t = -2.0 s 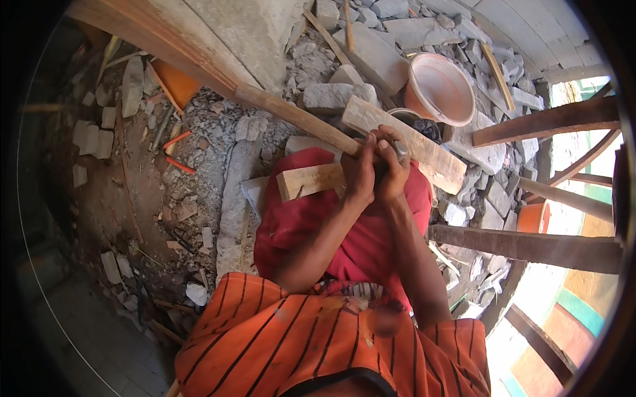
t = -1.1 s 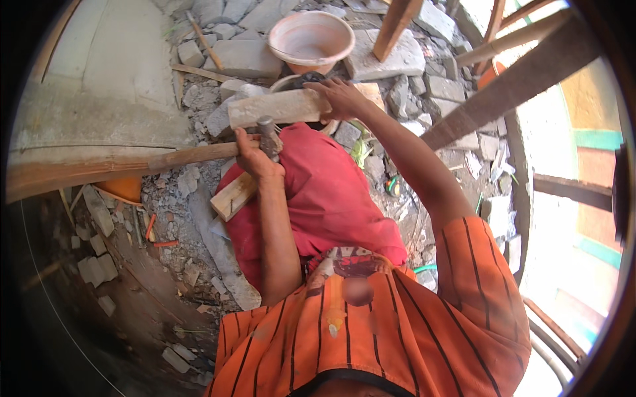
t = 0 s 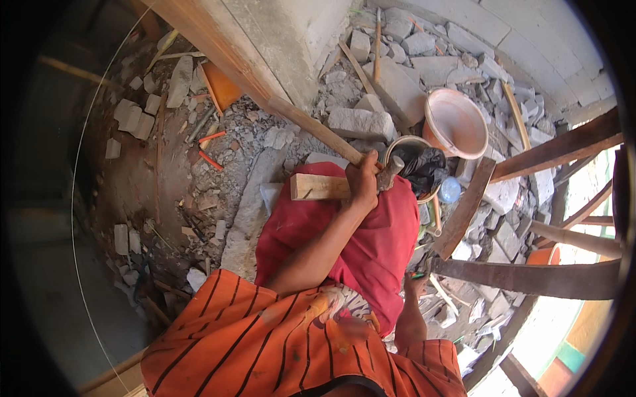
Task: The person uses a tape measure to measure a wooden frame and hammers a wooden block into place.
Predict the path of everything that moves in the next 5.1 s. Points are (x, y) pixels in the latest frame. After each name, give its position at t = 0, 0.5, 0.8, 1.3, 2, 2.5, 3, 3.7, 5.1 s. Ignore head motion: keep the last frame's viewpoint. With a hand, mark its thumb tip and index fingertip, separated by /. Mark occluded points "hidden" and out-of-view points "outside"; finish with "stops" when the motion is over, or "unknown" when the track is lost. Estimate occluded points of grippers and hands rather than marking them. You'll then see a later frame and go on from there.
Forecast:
green tape measure with yellow blade: (417, 275) (444, 255) (424, 162) (391, 161) (392, 160) (493, 163) (486, 160) (429, 139) (408, 150)
left hand: (372, 152)/(374, 162) (381, 153)/(383, 161) (382, 153)/(381, 145) (382, 156)/(378, 143) stops
right hand: (405, 272)/(429, 274) (455, 245)/(448, 231) (420, 176)/(428, 132) (401, 179)/(377, 125) (406, 177)/(378, 132) (496, 170)/(492, 155) (479, 145)/(481, 150) (419, 128)/(422, 136) (406, 137)/(408, 145)

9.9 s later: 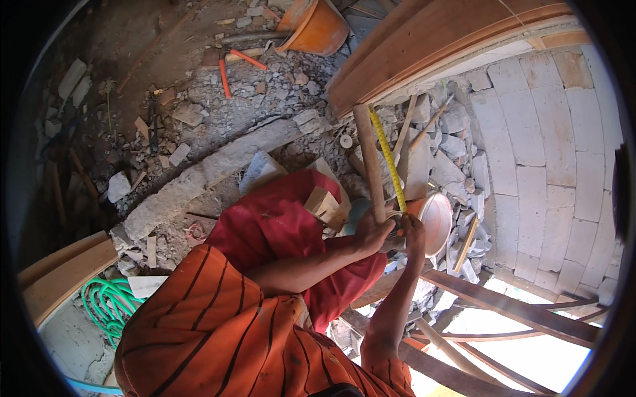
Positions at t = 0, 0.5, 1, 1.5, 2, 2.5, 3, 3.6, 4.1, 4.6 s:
right hand: (406, 216)/(401, 223) (404, 217)/(400, 222) (404, 218)/(398, 221) (404, 220)/(399, 222) (403, 219)/(397, 218) (398, 217)/(395, 216) stops

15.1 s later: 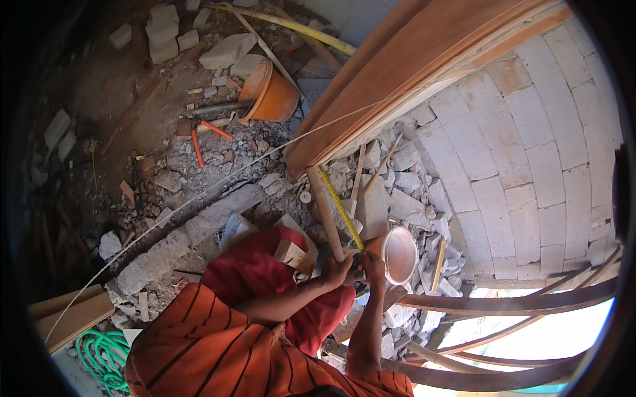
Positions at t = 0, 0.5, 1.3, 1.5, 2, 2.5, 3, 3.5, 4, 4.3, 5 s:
green tape measure with yellow blade: (361, 260) (364, 262) (364, 261) (363, 261) (365, 261) (364, 262) (373, 289) (341, 329) hidden hidden hidden
right hand: (364, 253)/(362, 257) (364, 253)/(362, 257) (365, 253)/(363, 257) (366, 253)/(363, 256) (367, 253)/(365, 257) (368, 254)/(365, 258) (374, 282)/(374, 279) (354, 318)/(351, 311) (312, 308)/(312, 308) (309, 302)/(310, 302) (307, 303)/(310, 302)

